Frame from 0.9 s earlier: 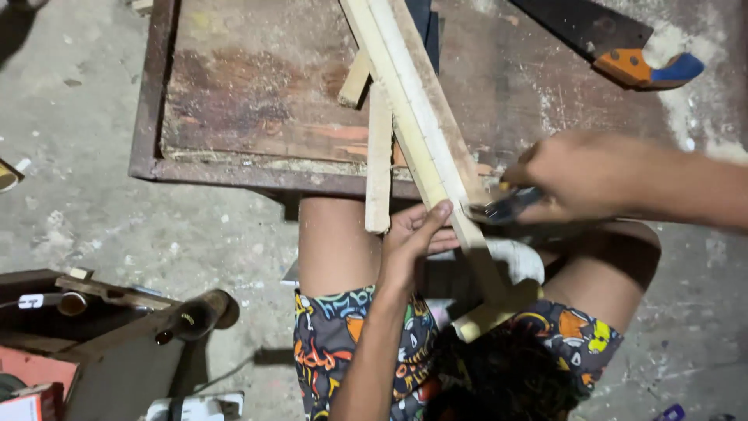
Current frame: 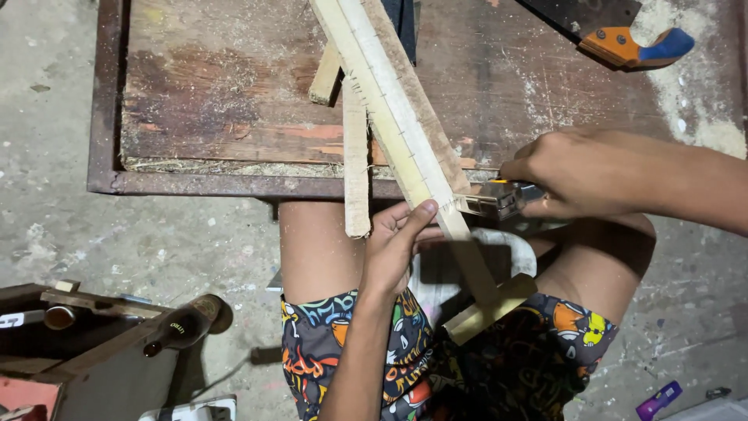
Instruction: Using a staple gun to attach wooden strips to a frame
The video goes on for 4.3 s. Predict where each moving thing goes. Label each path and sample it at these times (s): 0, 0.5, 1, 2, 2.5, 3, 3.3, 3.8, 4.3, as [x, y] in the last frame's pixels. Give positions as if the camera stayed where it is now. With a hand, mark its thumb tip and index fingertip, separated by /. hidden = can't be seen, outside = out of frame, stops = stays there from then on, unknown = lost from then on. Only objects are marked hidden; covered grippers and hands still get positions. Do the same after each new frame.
metal staple gun: [500, 200] [495, 203] [495, 205] [495, 205] [497, 205] [506, 199] [541, 198] [502, 214] [499, 217]
left hand: [430, 206]/[441, 204] [432, 208]/[440, 201] [434, 210]/[441, 200] [434, 205]/[442, 204] [434, 207]/[437, 211] [436, 205]/[443, 209] [431, 206]/[440, 204] [433, 205]/[438, 204] [433, 205]/[428, 221]
right hand: [528, 212]/[524, 186] [514, 218]/[525, 191] [561, 186]/[547, 191] [529, 181]/[544, 187] [509, 197]/[525, 185] [521, 215]/[519, 186] [561, 220]/[567, 223] [527, 238]/[525, 228] [533, 234]/[523, 226]

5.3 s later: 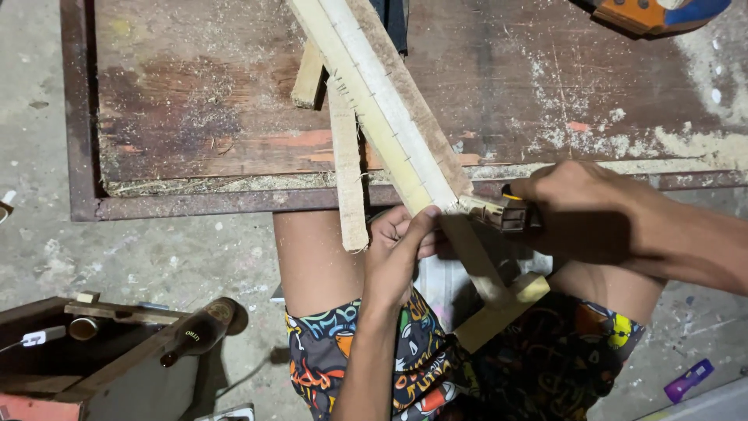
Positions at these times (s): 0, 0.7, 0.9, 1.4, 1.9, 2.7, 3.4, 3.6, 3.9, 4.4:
metal staple gun: [507, 213] [508, 212] [506, 212] [505, 212] [499, 210] [599, 222] [499, 210] [491, 214] [493, 211] [490, 207]
left hand: [431, 211]/[435, 221] [432, 210]/[438, 206] [432, 210]/[437, 207] [432, 209]/[438, 206] [433, 210]/[440, 207] [430, 209]/[439, 204] [427, 209]/[447, 204] [429, 209]/[447, 210] stops
right hand: [534, 216]/[532, 221] [537, 220]/[531, 224] [538, 234]/[540, 230] [536, 230]/[539, 232] [536, 205]/[556, 209] [603, 305]/[648, 304] [555, 212]/[506, 186] [548, 212]/[523, 194] [520, 217]/[526, 189] [521, 196]/[540, 185]

